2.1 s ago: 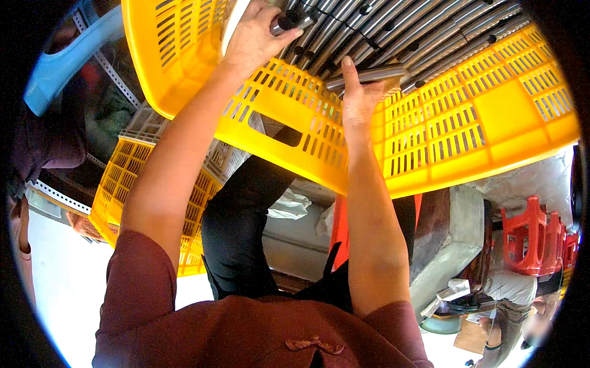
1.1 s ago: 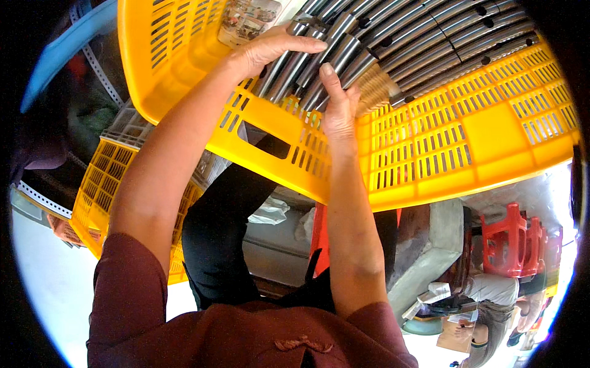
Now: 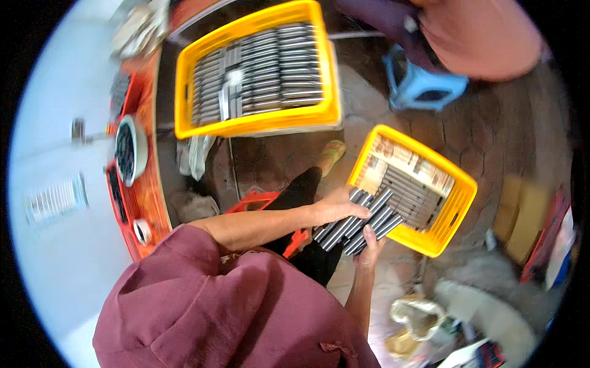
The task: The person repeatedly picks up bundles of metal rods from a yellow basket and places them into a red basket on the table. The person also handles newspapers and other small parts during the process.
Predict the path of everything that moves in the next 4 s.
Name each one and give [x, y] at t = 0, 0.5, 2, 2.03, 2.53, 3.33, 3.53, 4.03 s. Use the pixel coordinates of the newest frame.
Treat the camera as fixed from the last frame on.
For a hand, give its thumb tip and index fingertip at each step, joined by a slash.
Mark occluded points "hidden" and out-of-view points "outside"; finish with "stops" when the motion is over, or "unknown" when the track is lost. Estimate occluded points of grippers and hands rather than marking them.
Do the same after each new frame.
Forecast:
bundle of metal rods: [358, 222] [255, 180] [137, 257] [140, 258] [153, 260] [150, 268] [150, 268] hidden
left hand: [372, 215]/[364, 197] [205, 177]/[221, 172] [117, 265]/[125, 261] [119, 265]/[127, 261] [132, 264]/[140, 268] [144, 269]/[137, 277] [126, 266]/[123, 271] [159, 193]/[158, 186]
right hand: [367, 228]/[371, 215] [229, 183]/[243, 170] [120, 262]/[128, 258] [121, 263]/[130, 259] [132, 265]/[140, 252] [119, 267]/[116, 259] [105, 259]/[104, 254] [168, 188]/[175, 187]

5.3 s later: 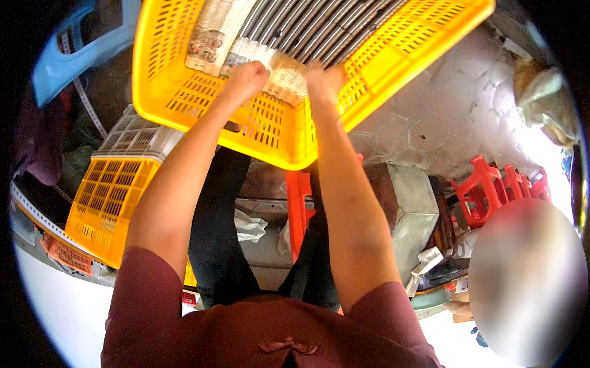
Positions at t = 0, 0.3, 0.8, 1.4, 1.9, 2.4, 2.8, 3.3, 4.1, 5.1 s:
bundle of metal rods: [297, 28] [297, 28] [272, 27] [277, 33] [275, 33] [271, 32] [269, 34] [270, 34] [272, 26] [261, 18]
left hand: [265, 73]/[261, 74] [239, 57]/[236, 56] [218, 7]/[210, 2] [231, 3]/outside [235, 2]/outside [227, 1]/outside outside [227, 2]/[218, 0] [251, 0]/outside [262, 9]/[263, 6]
right hand: [315, 64]/[337, 63] [314, 49]/[345, 58] [308, 45]/[349, 57] [310, 44]/[345, 58] [313, 46]/[345, 57] [308, 59]/[339, 58] [315, 68]/[334, 67] [310, 65]/[318, 69] [286, 28]/[302, 29] [265, 13]/[287, 11]

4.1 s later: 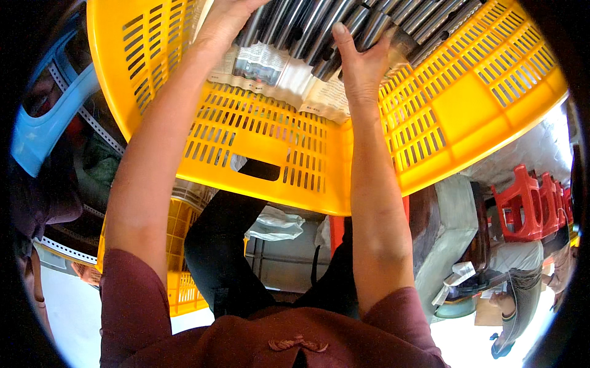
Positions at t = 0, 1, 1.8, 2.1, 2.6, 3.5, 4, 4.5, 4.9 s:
bundle of metal rods: [312, 29] [294, 22] [296, 108] [290, 292] outside [237, 364] [269, 346] [322, 328] [338, 309]
left hand: outside [291, 2]/outside [280, 111]/[289, 104] [267, 339]/[266, 289] outside outside/[235, 358] [274, 355]/[274, 345] [321, 337]/[321, 330] [335, 319]/[337, 311]
right hand: [330, 29]/[350, 28] [298, 9]/[327, 3] [296, 128]/[323, 83] [293, 336]/[318, 286] outside outside/[227, 358] [267, 354]/[266, 343] [318, 335]/[319, 328] [333, 316]/[333, 305]

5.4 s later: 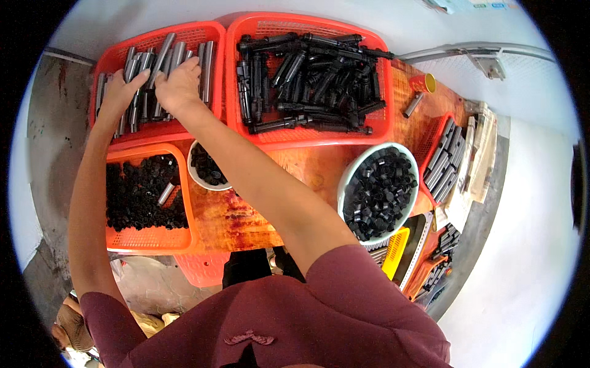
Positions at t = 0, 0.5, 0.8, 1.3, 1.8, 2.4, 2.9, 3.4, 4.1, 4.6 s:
left hand: [143, 72]/[128, 76] [123, 93]/[111, 79] [101, 132]/[93, 116] [320, 289]/[326, 281] [325, 318]/[326, 313] [298, 329]/[299, 325] [272, 295]/[273, 290] [276, 286]/[278, 283] [279, 299]/[282, 298] [278, 299]/[281, 297]
right hand: [154, 78]/[194, 61] [177, 113]/[192, 93] [299, 277]/[301, 261] [338, 325]/[336, 320] [269, 330]/[268, 326] [256, 319]/[255, 316] [252, 290]/[244, 287] [251, 288]/[244, 287] [253, 284]/[249, 279] [250, 292]/[247, 291]

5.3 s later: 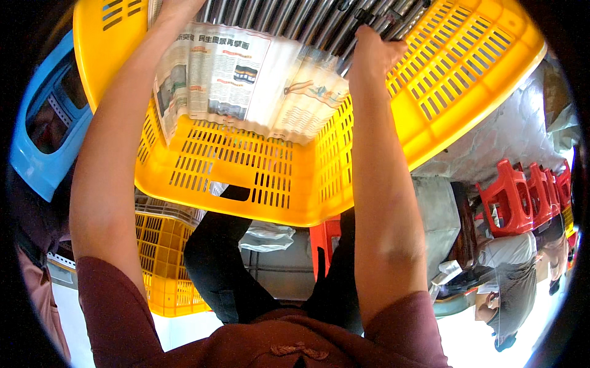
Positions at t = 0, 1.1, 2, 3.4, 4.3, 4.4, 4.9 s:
bundle of metal rods: [304, 18] [296, 13] [229, 206] outside [307, 344] [317, 339] [329, 321]
left hand: outside outside [231, 189]/[246, 149] outside/[232, 359] [308, 346]/[308, 338] [316, 342]/[315, 334] [326, 325]/[333, 316]
right hand: [360, 24]/[383, 34] outside [251, 202]/[263, 154] outside/[224, 356] [303, 345]/[306, 338] [311, 342]/[314, 335] [325, 326]/[325, 319]

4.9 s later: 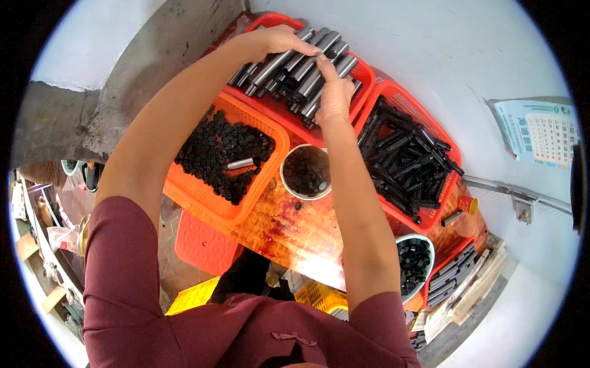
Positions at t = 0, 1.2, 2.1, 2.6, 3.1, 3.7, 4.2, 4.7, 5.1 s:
bundle of metal rods: [302, 66] [312, 80] [298, 69] [298, 69] [298, 69] hidden hidden hidden hidden
left hand: [318, 54]/[303, 44] [309, 52]/[305, 37] [289, 29]/[286, 18] [228, 56]/[227, 39] [289, 296]/[300, 293] [293, 347]/[294, 344] [246, 351]/[249, 349] [231, 321]/[232, 321] [219, 304]/[222, 302]
right hand: [321, 57]/[326, 57] [333, 109]/[356, 91] [333, 284]/[339, 274] [317, 330]/[323, 324] [279, 361]/[280, 356] [215, 333]/[214, 329] [194, 318]/[194, 315] [203, 298]/[200, 293] [202, 297]/[196, 295]

